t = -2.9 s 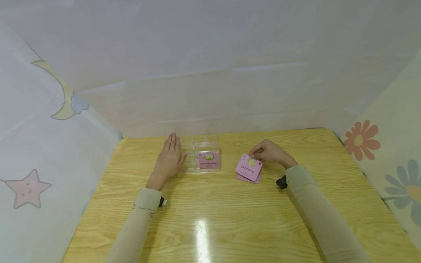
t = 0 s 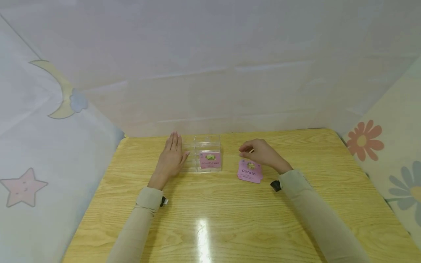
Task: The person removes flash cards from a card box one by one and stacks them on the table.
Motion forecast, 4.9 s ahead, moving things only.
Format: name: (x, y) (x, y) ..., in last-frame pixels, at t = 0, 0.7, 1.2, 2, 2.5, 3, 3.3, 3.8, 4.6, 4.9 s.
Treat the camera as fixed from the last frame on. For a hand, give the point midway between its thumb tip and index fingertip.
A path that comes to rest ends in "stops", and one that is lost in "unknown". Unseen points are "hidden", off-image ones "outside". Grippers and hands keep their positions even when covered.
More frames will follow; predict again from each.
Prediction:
right hand: (244, 154) (239, 156) (231, 152) (217, 156) (214, 157) stops

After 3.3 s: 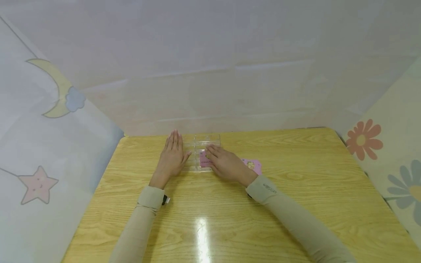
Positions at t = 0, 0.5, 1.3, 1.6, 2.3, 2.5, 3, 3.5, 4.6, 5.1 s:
pink cauliflower flash card: (206, 159) (206, 159) (206, 159) (206, 159) (206, 159) (208, 160) (208, 160) (209, 160) (210, 153) (216, 149)
right hand: (212, 158) (211, 159) (213, 156) (212, 157) (212, 158) (212, 157) (211, 159) (211, 157) (216, 148) (223, 144)

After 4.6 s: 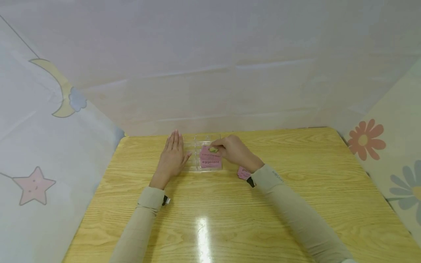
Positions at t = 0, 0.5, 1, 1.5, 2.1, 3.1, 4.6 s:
pink cauliflower flash card: (211, 153) (217, 149) (225, 155) (234, 159) (244, 163) (252, 167) (251, 169)
right hand: (217, 148) (224, 144) (232, 146) (242, 150) (252, 153) (259, 157) (258, 159)

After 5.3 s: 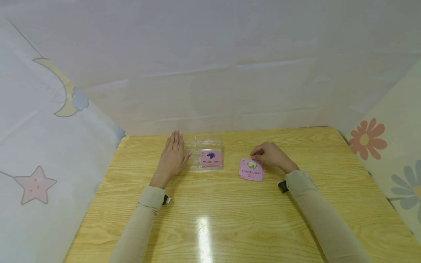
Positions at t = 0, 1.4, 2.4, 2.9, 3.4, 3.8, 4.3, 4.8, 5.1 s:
right hand: (257, 157) (251, 151) (239, 152) (234, 153) (227, 153) (224, 153) (219, 154) (213, 158) (212, 158)

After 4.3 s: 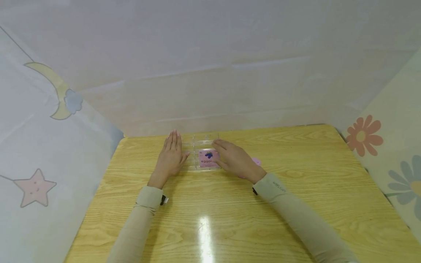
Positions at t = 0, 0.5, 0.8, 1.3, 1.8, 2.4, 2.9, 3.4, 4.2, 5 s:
right hand: (217, 153) (211, 158) stops

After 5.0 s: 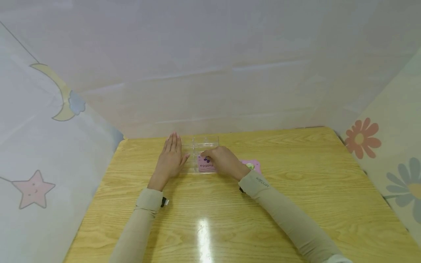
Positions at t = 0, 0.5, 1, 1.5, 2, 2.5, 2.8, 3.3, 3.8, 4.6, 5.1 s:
pink eggplant flash card: (207, 162) (207, 162) (207, 163) (207, 161) (208, 158) (212, 154) (213, 153) (220, 155) (232, 155) (243, 158) (249, 159)
right hand: (208, 157) (208, 158) (208, 159) (209, 158) (211, 153) (215, 148) (218, 147) (227, 148) (240, 147) (251, 148) (257, 150)

